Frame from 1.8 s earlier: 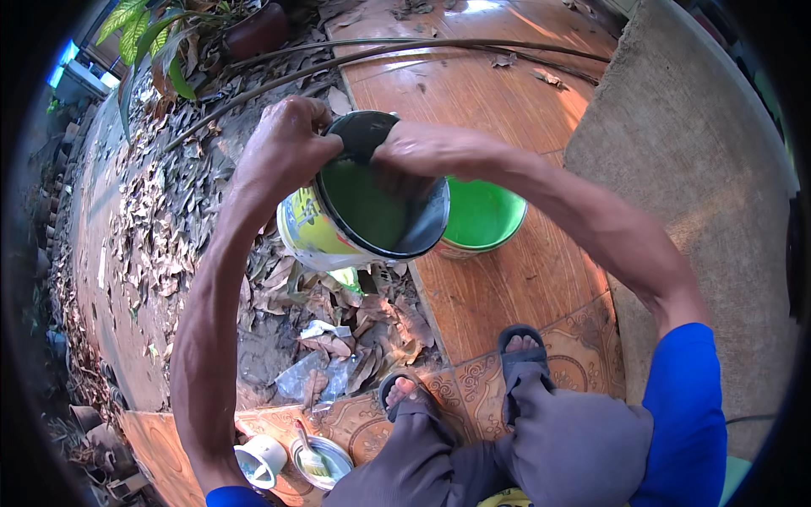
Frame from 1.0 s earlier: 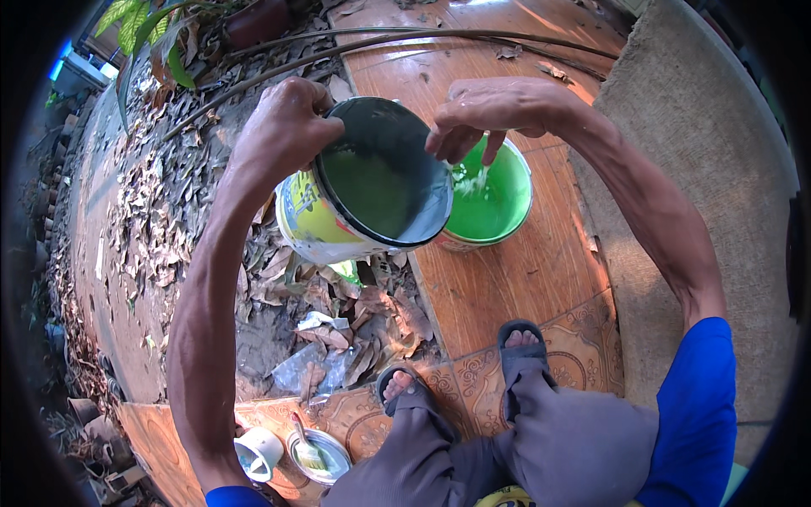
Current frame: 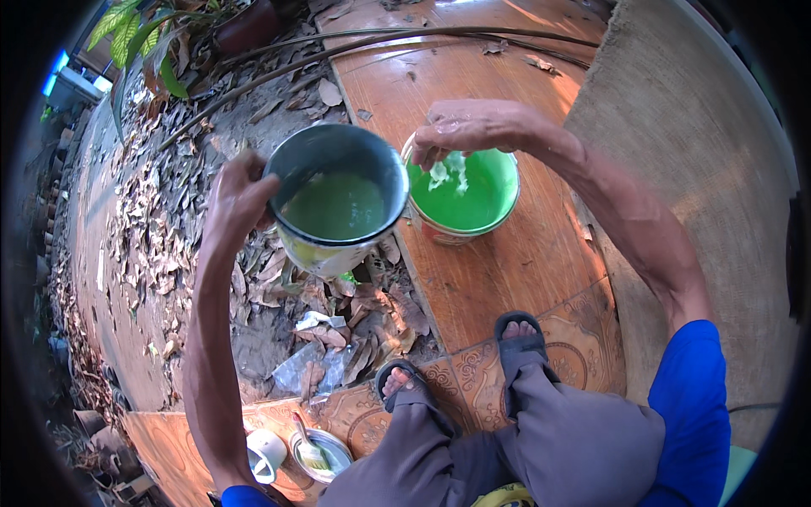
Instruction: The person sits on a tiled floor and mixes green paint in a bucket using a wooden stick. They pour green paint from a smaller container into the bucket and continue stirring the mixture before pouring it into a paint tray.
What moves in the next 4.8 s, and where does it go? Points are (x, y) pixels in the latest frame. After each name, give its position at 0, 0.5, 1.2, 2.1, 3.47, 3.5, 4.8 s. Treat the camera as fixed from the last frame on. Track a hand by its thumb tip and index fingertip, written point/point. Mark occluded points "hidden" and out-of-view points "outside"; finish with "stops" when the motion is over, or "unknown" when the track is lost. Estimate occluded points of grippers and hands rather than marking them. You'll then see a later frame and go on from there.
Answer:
dark bucket with yellow and white label: (335, 199) (249, 259) (243, 299) hidden hidden hidden hidden
white-rimmed mixing bucket of green paint: (464, 188) (464, 188) (515, 200) (624, 355) (629, 433) (628, 436) (639, 477)
left hand: (273, 180)/(270, 176) (208, 290)/(202, 293) (319, 276)/(313, 252) (563, 295)/(554, 283) (591, 389)/(585, 373) (592, 393)/(587, 376) (618, 446)/(612, 437)
right hand: (414, 143)/(423, 163) (484, 185)/(479, 172) (533, 218)/(525, 225) (605, 366)/(598, 368) (611, 435)/(610, 424) (610, 437)/(608, 427) outside

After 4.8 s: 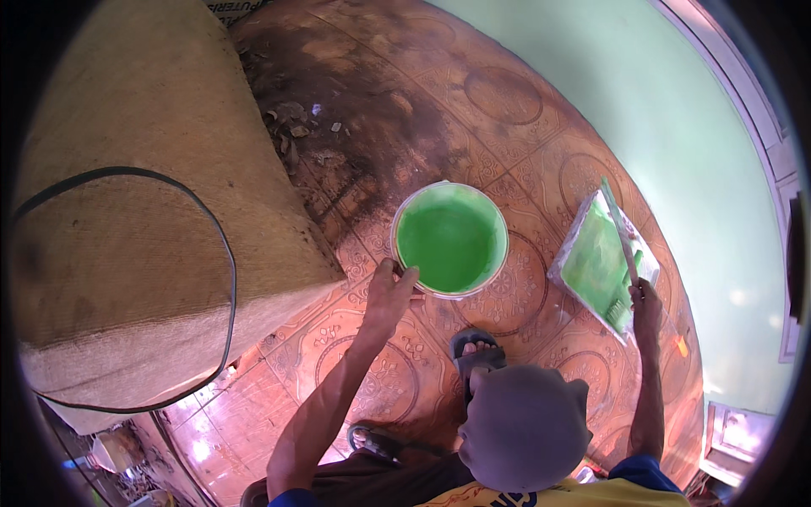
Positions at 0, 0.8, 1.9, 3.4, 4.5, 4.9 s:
white-rimmed mixing bucket of green paint: (449, 240) (437, 222) (438, 225) (446, 222) stops
long wooden stirring stick: (625, 243) (591, 249) (600, 249) (601, 212) (609, 226) (604, 222)
left hand: (417, 268)/(412, 268) (398, 245)/(387, 234) (402, 248)/(394, 235) (417, 245)/(404, 237) (421, 245)/(407, 242) (423, 247)/(408, 242)
right hand: (633, 290)/(635, 284) (499, 246)/(494, 231) (499, 261)/(497, 249) (501, 222)/(501, 219) (506, 247)/(506, 242) (508, 238)/(508, 233)

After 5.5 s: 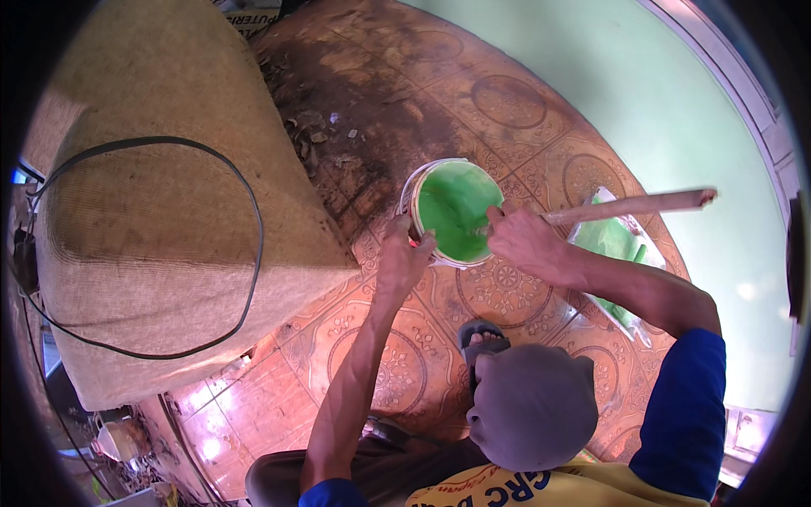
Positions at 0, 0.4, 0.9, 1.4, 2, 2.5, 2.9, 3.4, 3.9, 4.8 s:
long wooden stirring stick: (588, 213) (571, 221) (547, 230) (589, 214) (596, 211) (597, 206) (598, 204) (593, 204) (588, 211) (574, 215)
left hand: (431, 236)/(417, 234) (419, 236)/(410, 232) (410, 239)/(404, 231) (420, 237)/(410, 234) (427, 240)/(413, 240) (437, 238)/(422, 232) (437, 238)/(422, 236) (434, 236)/(420, 235) (422, 236)/(415, 229) (405, 245)/(401, 232)
right hand: (511, 238)/(507, 233) (497, 226)/(491, 211) (476, 238)/(470, 223) (507, 228)/(508, 221) (514, 234)/(511, 229) (517, 233)/(513, 229) (517, 231)/(515, 226) (517, 223)/(508, 209) (510, 222)/(509, 214) (490, 229)/(489, 216)

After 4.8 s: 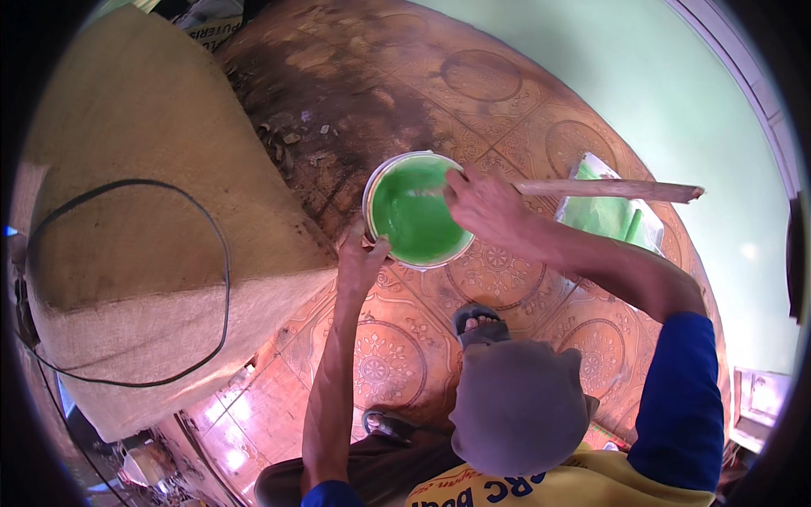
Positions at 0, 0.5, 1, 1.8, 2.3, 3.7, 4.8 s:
white-rimmed mixing bucket of green paint: (419, 210) (422, 213) (434, 212) (434, 211) (431, 210) (446, 203) (298, 417)
long wooden stirring stick: (558, 188) (552, 190) (577, 208) (562, 209) (574, 206) (575, 147) (299, 353)
left hand: (384, 238)/(379, 225) (388, 242)/(383, 224) (399, 235)/(393, 223) (400, 237)/(393, 228) (399, 236)/(393, 230) (426, 230)/(417, 227) (291, 457)/(292, 452)
right hand: (469, 212)/(467, 199) (470, 218)/(463, 203) (504, 220)/(495, 205) (487, 230)/(481, 219) (494, 232)/(492, 223) (493, 195)/(489, 192) (298, 381)/(291, 384)

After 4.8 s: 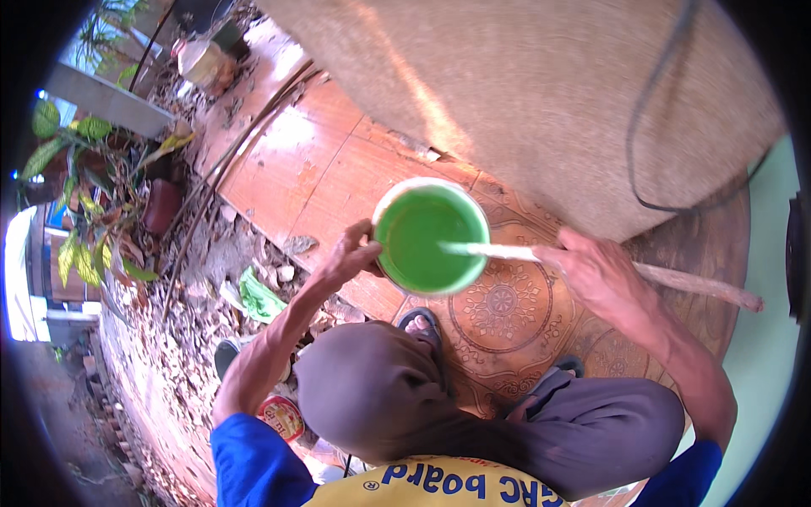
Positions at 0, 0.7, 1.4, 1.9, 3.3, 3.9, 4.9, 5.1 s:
white-rimmed mixing bucket of green paint: (431, 237) (326, 215) stops
long wooden stirring stick: (606, 266) (413, 113) (340, 111) (344, 102) (381, 119) (406, 185) (378, 149) (378, 149)
red and white paint pail with white handle: (280, 418) (280, 418) (280, 418) (279, 423) (244, 411) (242, 278) (248, 259) (247, 257)
left hand: (382, 245)/(383, 242) (319, 246)/(320, 242) (306, 368)/(304, 363) (261, 453)/(270, 451) (215, 444)/(218, 437) (198, 293)/(200, 298) (202, 254)/(202, 262) (204, 253)/(204, 259)
right hand: (563, 263)/(547, 251) (345, 181)/(340, 182) (317, 170)/(319, 171) (321, 167)/(322, 165) (328, 170)/(327, 172) (373, 195)/(355, 188) (262, 282)/(273, 274) (262, 274)/(272, 272)

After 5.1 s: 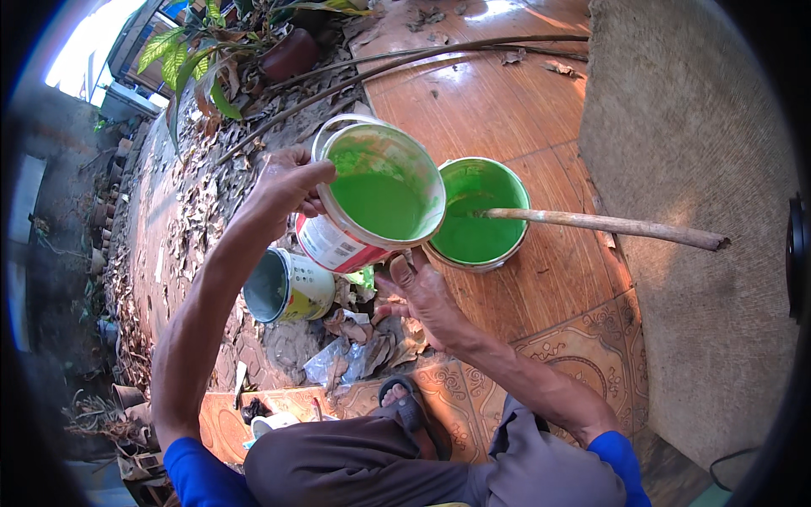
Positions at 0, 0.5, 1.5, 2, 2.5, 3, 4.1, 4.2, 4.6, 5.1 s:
red and white paint pail with white handle: (371, 196) (377, 192) (387, 188) (386, 189) (385, 190) (371, 195) (359, 225) (361, 229) (317, 255) (228, 355)
left hand: (333, 171)/(324, 174) (359, 167)/(350, 165) (404, 165)/(384, 161) (407, 170)/(388, 163) (411, 170)/(388, 164) (328, 180)/(322, 179) (299, 212)/(303, 209) (302, 219)/(304, 217) (253, 266)/(260, 268) (194, 376)/(197, 375)
right hand: (402, 262)/(395, 241) (439, 244)/(401, 239) (444, 245)/(399, 237) unknown

